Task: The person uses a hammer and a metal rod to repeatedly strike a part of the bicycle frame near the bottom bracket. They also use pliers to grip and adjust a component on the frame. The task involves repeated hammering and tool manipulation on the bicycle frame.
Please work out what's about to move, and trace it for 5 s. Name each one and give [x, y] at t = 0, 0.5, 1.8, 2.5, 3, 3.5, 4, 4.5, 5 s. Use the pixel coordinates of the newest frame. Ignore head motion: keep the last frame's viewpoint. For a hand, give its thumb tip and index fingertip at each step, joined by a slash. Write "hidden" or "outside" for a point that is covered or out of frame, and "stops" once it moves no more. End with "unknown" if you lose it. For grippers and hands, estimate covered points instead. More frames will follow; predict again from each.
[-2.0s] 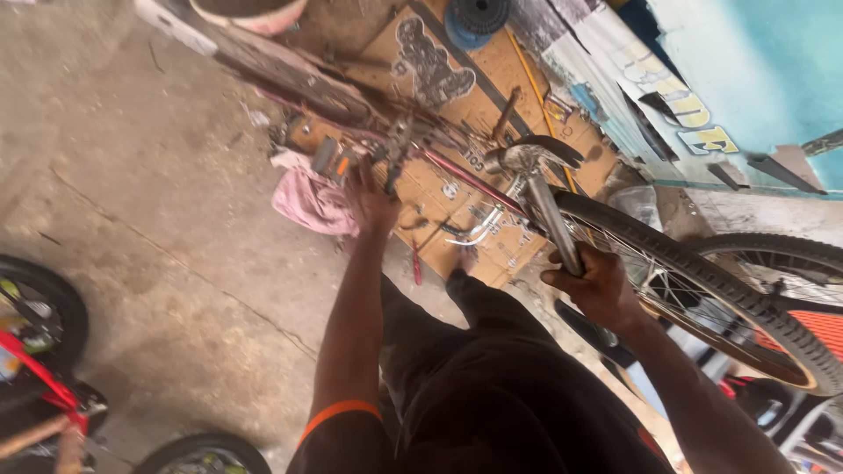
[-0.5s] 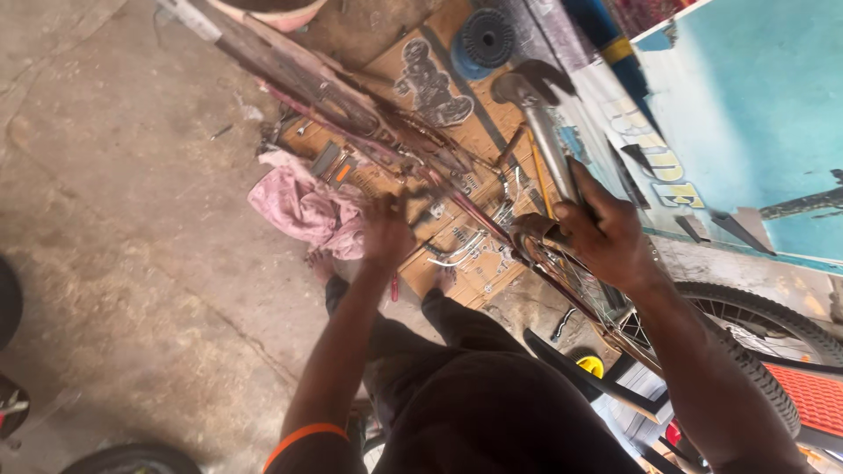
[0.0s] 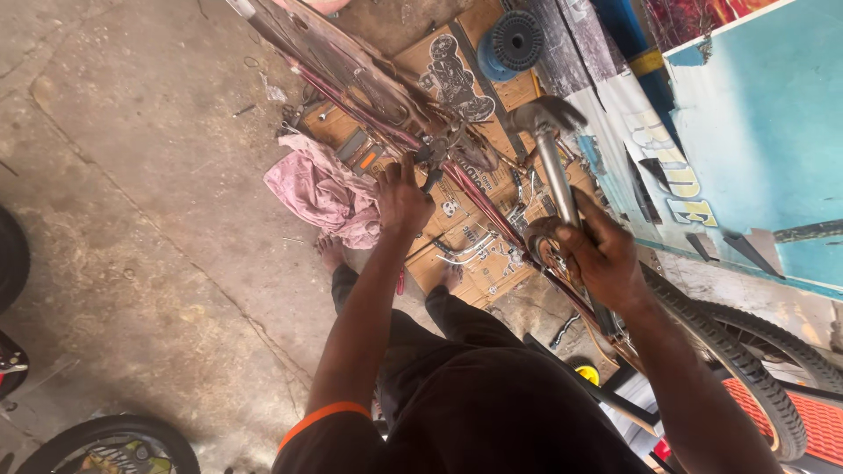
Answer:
claw hammer with steel handle: [561, 191] [580, 128] [582, 144] [594, 177] [638, 122] [465, 231] [495, 217] [527, 238] [569, 239]
dark-handled pliers: [429, 158] [371, 197] [351, 190] [345, 196] [381, 177] [328, 215] [306, 219] [384, 196] [447, 162]
thin metal rod: hidden [404, 171] [382, 157] [376, 166] [420, 155] [349, 184] [328, 185] hidden hidden
left hand: [417, 190]/[406, 150] [373, 219]/[351, 201] [362, 230]/[338, 202] [360, 236]/[328, 210] [388, 203]/[360, 185] [341, 247]/[311, 227] [327, 249]/[294, 236] [391, 215]/[364, 193] [432, 181]/[423, 143]
right hand: [563, 229]/[570, 188] [576, 128]/[568, 125] [572, 151]/[563, 158] [588, 151]/[579, 161] [621, 145]/[632, 104] [514, 243]/[480, 220] [520, 237]/[500, 201] [518, 257]/[522, 249] [565, 272]/[575, 240]

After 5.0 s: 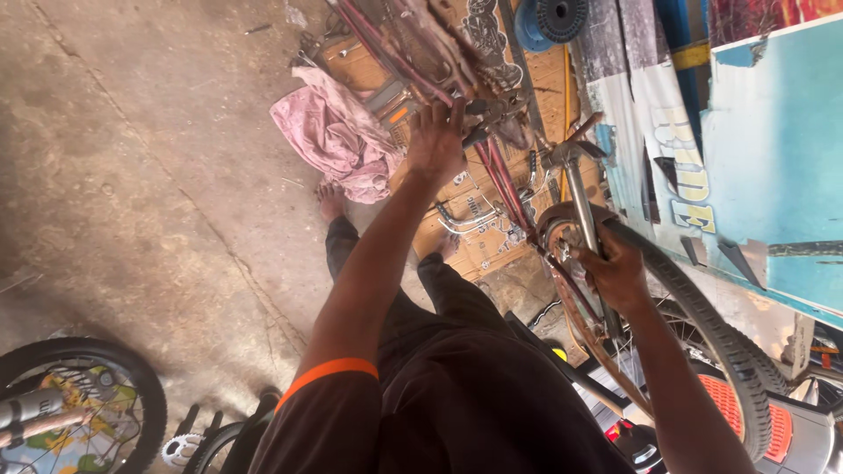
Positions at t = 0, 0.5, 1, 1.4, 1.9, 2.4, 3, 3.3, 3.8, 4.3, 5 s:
claw hammer with steel handle: [586, 221] [596, 230] [631, 178] [558, 169] [565, 157] [799, 266] [803, 285] [585, 172] [540, 180] [590, 196] [540, 276]
dark-handled pliers: [477, 121] [485, 116] [480, 118] [481, 117] [481, 117] [489, 121] [489, 120] [484, 112] [483, 121] [448, 117] [487, 131]
left hand: [457, 139]/[457, 96] [447, 136]/[463, 86] [444, 142]/[451, 95] [446, 133]/[457, 93] [444, 133]/[458, 94] [451, 135]/[460, 95] [456, 125]/[468, 90] [476, 124]/[470, 82] [457, 124]/[469, 92] [419, 133]/[424, 89] [448, 131]/[477, 94]
right hand: [577, 253]/[590, 223] [585, 264]/[600, 232] [612, 226]/[629, 188] [559, 201]/[566, 161] [561, 195]/[565, 159] [679, 219]/[684, 193] [732, 208]/[721, 203] [559, 188]/[558, 193] [518, 201]/[528, 210] [553, 217]/[557, 216] [497, 287]/[501, 292]

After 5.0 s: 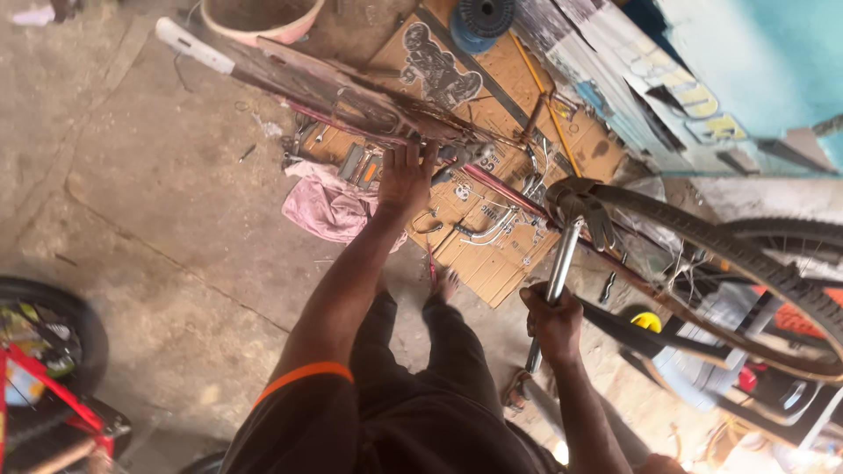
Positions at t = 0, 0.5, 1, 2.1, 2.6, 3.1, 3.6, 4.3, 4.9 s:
claw hammer with steel handle: [561, 267] [548, 288] [534, 301] [579, 326] [490, 264] [497, 276] [497, 290] [545, 337] [468, 207]
dark-handled pliers: [456, 157] [450, 166] [456, 165] [453, 158] [439, 178] [446, 173] [444, 164] [444, 157] [435, 153]
left hand: [423, 172]/[432, 132] [413, 174]/[425, 144] [419, 168]/[430, 141] [412, 159]/[427, 130] [404, 181]/[421, 153] [403, 176]/[420, 151] [402, 168]/[418, 141] [404, 162]/[419, 133] [410, 156]/[426, 125]
right hand: [524, 293]/[530, 296] [515, 315]/[521, 318] [498, 324]/[502, 329] [538, 253]/[542, 253] [460, 279]/[461, 285] [464, 289]/[466, 296] [464, 305]/[467, 312] [501, 264]/[508, 266] [449, 230]/[451, 234]

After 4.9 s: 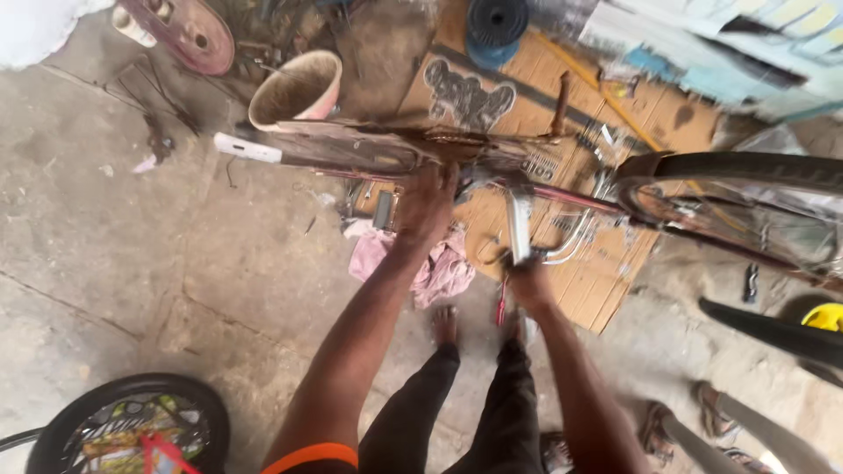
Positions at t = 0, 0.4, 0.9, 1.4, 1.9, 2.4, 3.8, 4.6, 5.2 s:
claw hammer with steel handle: [519, 226] [575, 287] [573, 315] [589, 317] [610, 304] [644, 305] [580, 311] [665, 297] [660, 280]
dark-handled pliers: [469, 179] [495, 217] [479, 192] [483, 192] [494, 192] [497, 186] [453, 210] [513, 194] [506, 183]
thin metal rod: hidden [512, 193] [503, 180] [494, 166] hidden hidden hidden hidden [516, 145]
left hand: [444, 189]/[452, 155] [443, 245]/[455, 205] [433, 206]/[448, 173] [432, 213]/[445, 183] [456, 228]/[452, 191] [477, 229]/[461, 186] [460, 239]/[422, 222] [489, 223]/[476, 195] [492, 231]/[468, 190]
right hand: [503, 256]/[508, 260] [541, 304]/[544, 310] [534, 334]/[538, 340] [551, 343]/[558, 348] [571, 338]/[578, 342] [590, 327]/[596, 323] [558, 333]/[571, 339] [644, 349]/[656, 345] [646, 331]/[654, 323]

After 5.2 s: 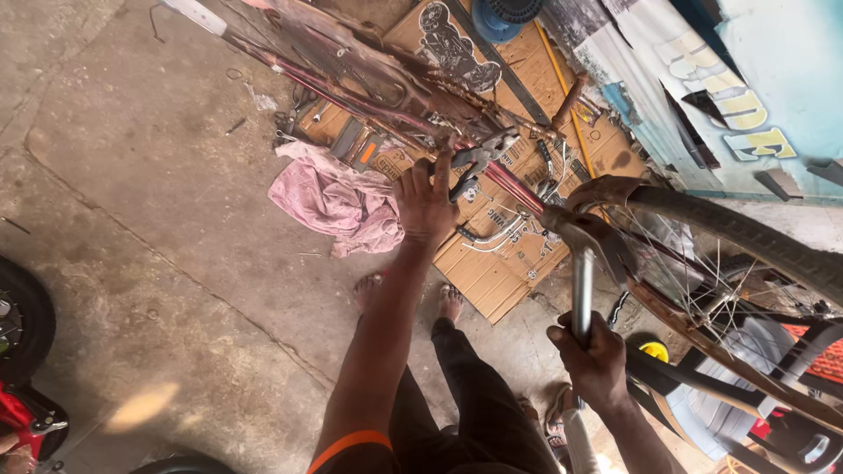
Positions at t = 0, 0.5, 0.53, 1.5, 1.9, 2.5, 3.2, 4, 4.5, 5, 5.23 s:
claw hammer with steel handle: [582, 292] [625, 321] [628, 328] [612, 304] [607, 368] [557, 296] [549, 298] [394, 178] outside outside outside
dark-handled pliers: [479, 158] [476, 166] [475, 166] [472, 166] [468, 166] [448, 197] [206, 233] [12, 182] outside outside outside
thin metal rod: [503, 124] [492, 135] [491, 134] [489, 136] [489, 135] [472, 163] [197, 159] [34, 106] outside outside outside
left hand: [446, 200]/[442, 150] [430, 186]/[440, 151] [430, 186]/[440, 151] [427, 189]/[435, 151] [422, 180]/[432, 146] [416, 225]/[417, 190] [244, 248]/[236, 240] [62, 204]/[56, 200] outside outside outside
right hand: [556, 333]/[564, 327] [574, 319]/[568, 309] [569, 314]/[563, 303] [578, 319]/[562, 317] [565, 316]/[565, 306] [539, 312]/[537, 312] [533, 274]/[537, 292] [388, 147]/[388, 164] outside/[179, 15] outside outside

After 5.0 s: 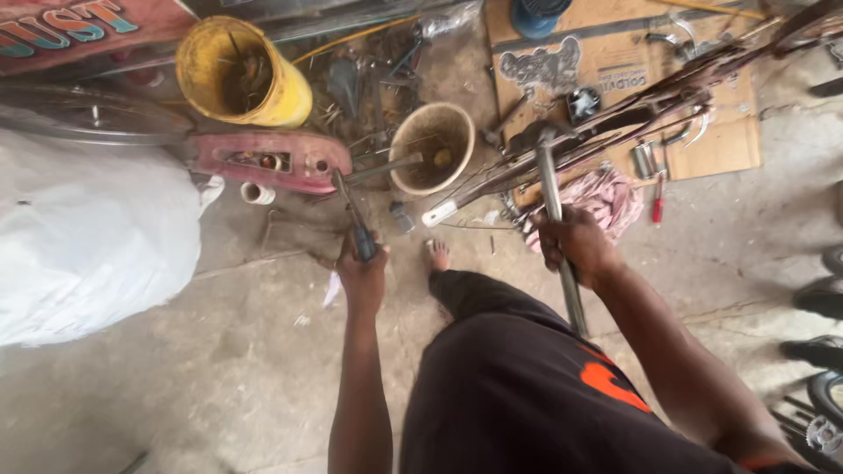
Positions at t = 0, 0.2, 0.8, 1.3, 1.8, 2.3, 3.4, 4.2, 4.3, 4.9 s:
claw hammer with steel handle: [555, 217] [536, 198] [550, 195] [551, 210] [597, 191] [619, 119] [725, 67] [674, 132] [649, 151] [594, 150]
dark-handled pliers: [354, 217] [307, 235] [254, 131] [301, 63] outside outside [723, 1] [740, 49] [759, 53] [709, 64]
thin metal rod: [385, 167] [357, 146] [295, 97] [355, 54] outside outside [720, 44] [717, 92] [738, 93] hidden
maroon bicycle: [711, 72] [711, 72] [711, 72] [711, 72] [711, 72] [711, 72] [711, 72] [701, 100] [713, 91] [712, 88]
left hand: [387, 248]/[375, 235] [338, 256]/[327, 241] [277, 168]/[262, 140] [302, 107]/[293, 65] [343, 17]/outside outside outside [730, 13]/[778, 18] [750, 11]/[804, 16] [718, 10]/[752, 37]
right hand: [537, 218]/[547, 224] [524, 178]/[532, 187] [558, 169]/[557, 178] [569, 185]/[563, 193] [628, 172]/[621, 175] [636, 105]/[632, 110] [720, 28]/[724, 66] [675, 104]/[669, 123] [651, 125]/[646, 147] [592, 123]/[585, 145]

